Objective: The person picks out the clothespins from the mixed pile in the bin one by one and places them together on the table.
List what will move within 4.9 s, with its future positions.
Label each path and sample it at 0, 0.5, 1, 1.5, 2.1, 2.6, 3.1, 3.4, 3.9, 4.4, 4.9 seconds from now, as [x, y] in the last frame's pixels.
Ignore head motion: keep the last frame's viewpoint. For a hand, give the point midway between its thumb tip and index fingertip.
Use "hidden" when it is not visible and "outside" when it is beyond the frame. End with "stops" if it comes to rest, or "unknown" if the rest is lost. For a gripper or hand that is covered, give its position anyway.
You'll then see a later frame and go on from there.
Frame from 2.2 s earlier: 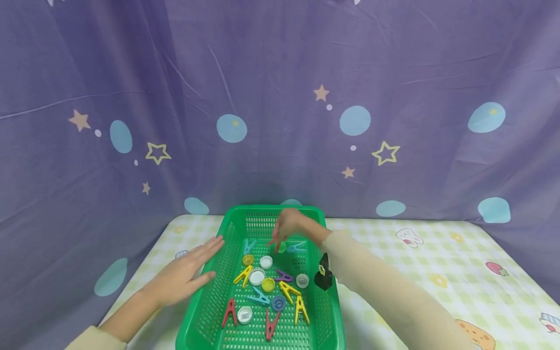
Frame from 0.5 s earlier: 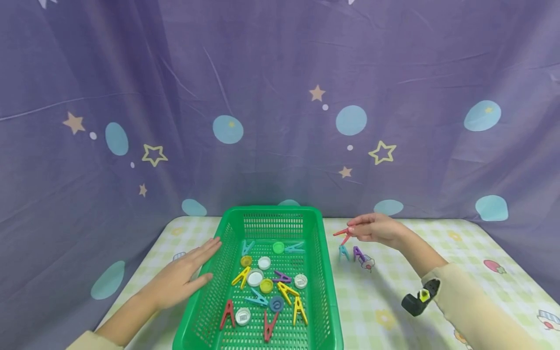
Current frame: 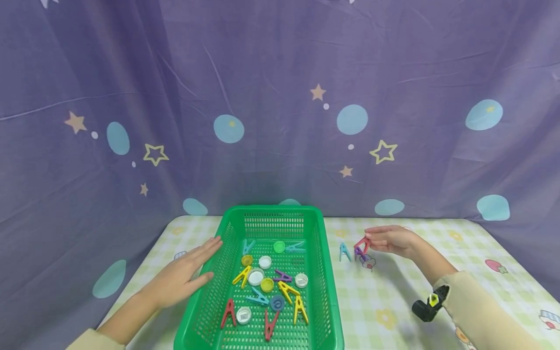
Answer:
red clothespin: [363, 243] [372, 249] [378, 252] [375, 253] stops
right hand: [358, 235] [366, 239] [367, 243] [365, 244] [363, 244] [364, 244] [363, 245] [364, 245] [364, 246] [364, 236] [341, 216]

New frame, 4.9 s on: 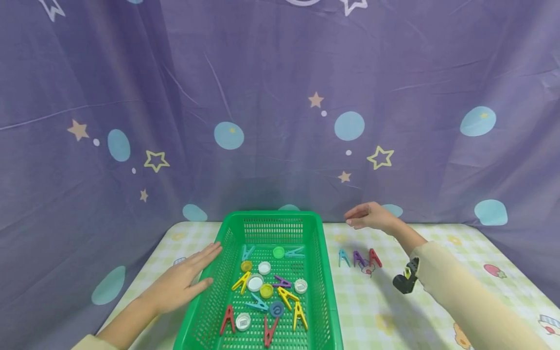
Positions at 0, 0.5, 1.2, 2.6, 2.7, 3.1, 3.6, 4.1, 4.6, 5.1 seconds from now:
light blue clothespin: [295, 253] [295, 253] [295, 253] [294, 258] [292, 257] [289, 253] [294, 243] [319, 237] [337, 250] [345, 271]
right hand: [340, 221] [301, 214] [272, 246] [278, 253] [275, 251] [275, 259] [290, 249] [311, 237] [329, 247] [338, 270]

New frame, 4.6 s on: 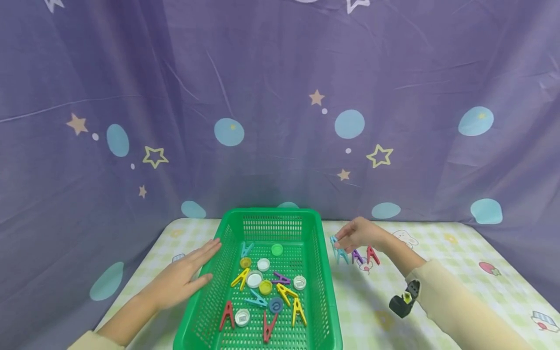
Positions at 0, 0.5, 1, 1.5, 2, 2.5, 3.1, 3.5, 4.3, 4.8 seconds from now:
light blue clothespin: [337, 247] [344, 267] stops
right hand: [328, 245] [336, 267] [341, 274] [341, 273] [343, 268] [328, 239] [294, 225] [273, 231] [240, 266] [236, 274]

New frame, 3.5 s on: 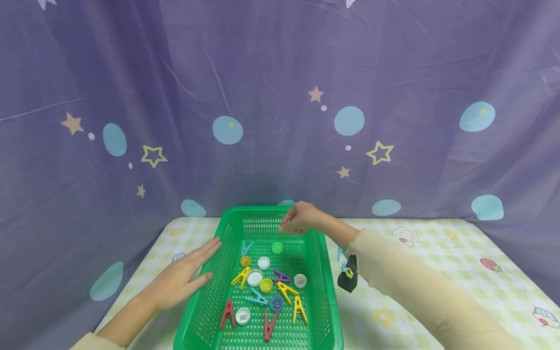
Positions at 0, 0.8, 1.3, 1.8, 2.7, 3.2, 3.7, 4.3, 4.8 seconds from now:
yellow clothespin: [242, 277] [242, 277] [240, 280] [238, 279] [235, 278] [238, 264] [250, 257] [269, 261] [285, 270]
right hand: [273, 230] [240, 265] [237, 273] unknown

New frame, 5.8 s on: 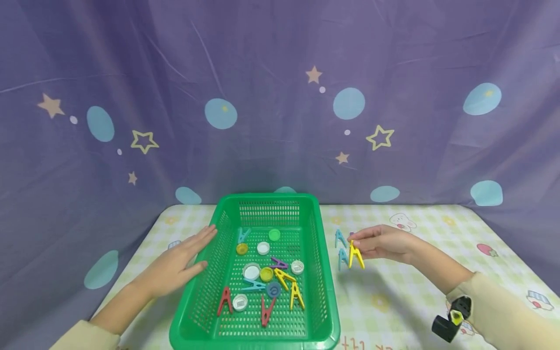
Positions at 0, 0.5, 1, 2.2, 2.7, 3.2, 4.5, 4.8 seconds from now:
yellow clothespin: [355, 255] [367, 252] [365, 254] [362, 256] stops
right hand: [344, 243] [358, 243] [356, 244] [352, 246] [351, 248] [351, 247] [353, 249] [347, 238]

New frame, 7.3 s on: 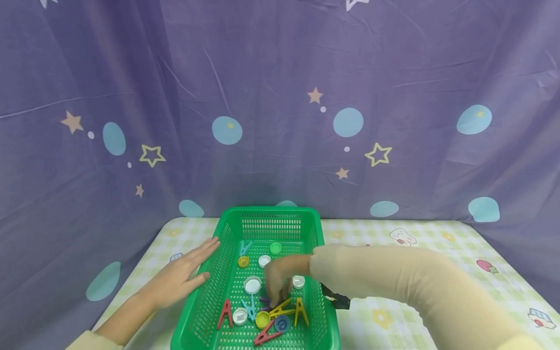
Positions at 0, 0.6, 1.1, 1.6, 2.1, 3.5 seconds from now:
purple clothespin: [267, 303] [261, 310] [261, 310] [278, 299] [275, 283] [342, 268]
right hand: [266, 305] [265, 315] [262, 305] [275, 298] [270, 281] [331, 260]

